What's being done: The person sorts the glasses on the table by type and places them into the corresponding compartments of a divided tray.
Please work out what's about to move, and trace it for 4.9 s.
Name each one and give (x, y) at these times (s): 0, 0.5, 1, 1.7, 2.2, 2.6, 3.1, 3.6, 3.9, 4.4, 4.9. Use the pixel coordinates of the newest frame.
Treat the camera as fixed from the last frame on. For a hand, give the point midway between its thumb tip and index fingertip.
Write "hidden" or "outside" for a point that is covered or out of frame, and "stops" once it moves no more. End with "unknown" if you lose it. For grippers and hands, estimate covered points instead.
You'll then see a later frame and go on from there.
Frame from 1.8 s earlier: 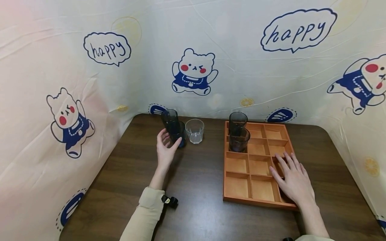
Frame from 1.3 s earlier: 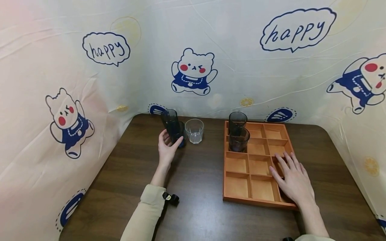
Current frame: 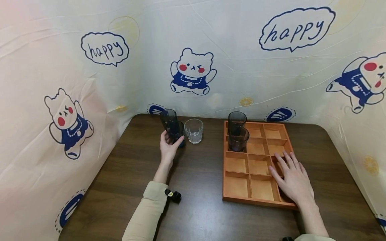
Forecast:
tall dark tinted glass: (177, 135) (176, 134) (176, 135) (176, 135) (178, 137) (180, 140) (183, 142) (187, 143) (189, 143) (195, 145) (200, 146)
left hand: (170, 133) (171, 133) (171, 133) (172, 133) (174, 135) (176, 137) (178, 139) (183, 141) (185, 142) (192, 143) (197, 144)

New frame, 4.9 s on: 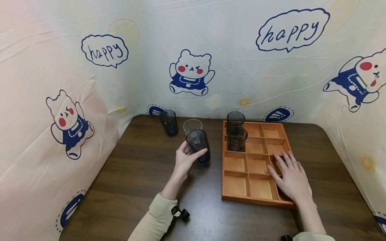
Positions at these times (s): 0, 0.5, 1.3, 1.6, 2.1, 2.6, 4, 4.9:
tall dark tinted glass: (199, 146) (202, 147) (210, 149) (213, 149) (216, 149) (220, 149) (233, 151) (236, 156)
left hand: (196, 144) (199, 145) (207, 148) (210, 148) (214, 149) (217, 148) (229, 151) (231, 155)

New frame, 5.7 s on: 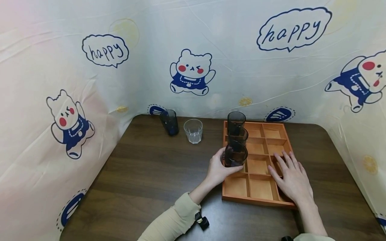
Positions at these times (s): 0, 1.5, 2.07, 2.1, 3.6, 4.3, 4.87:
left hand: (232, 157) (223, 158) (206, 153) (205, 153) (159, 133) (158, 125) (160, 123)

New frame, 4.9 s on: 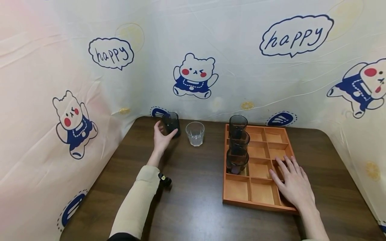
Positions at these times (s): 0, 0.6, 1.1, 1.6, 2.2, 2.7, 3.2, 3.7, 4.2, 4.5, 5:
tall dark tinted glass: (171, 125) (172, 125) (171, 125) (172, 125) (172, 125) (171, 126) (171, 129) (173, 130) (175, 133) (177, 135) (181, 141)
left hand: (162, 125) (165, 124) (166, 122) (165, 121) (165, 121) (165, 122) (164, 124) (167, 125) (168, 128) (169, 130) (172, 136)

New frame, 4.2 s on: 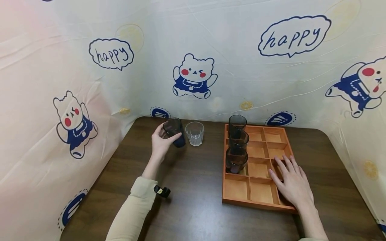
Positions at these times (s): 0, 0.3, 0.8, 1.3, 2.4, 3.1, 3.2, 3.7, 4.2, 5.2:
tall dark tinted glass: (175, 133) (176, 135) (180, 140) (185, 147) (201, 161) (214, 169) (216, 170) (225, 173) (227, 175) (232, 181)
left hand: (168, 128) (168, 130) (172, 136) (177, 142) (193, 156) (207, 165) (209, 166) (218, 171) (222, 173) (228, 179)

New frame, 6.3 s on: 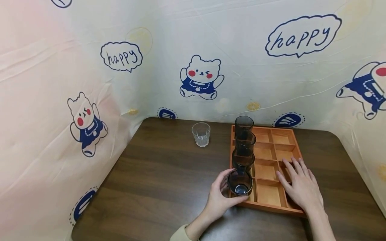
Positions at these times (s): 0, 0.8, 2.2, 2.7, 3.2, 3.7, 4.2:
left hand: (236, 183) (237, 185) (237, 184) (235, 184) (210, 165) (191, 156) (182, 146)

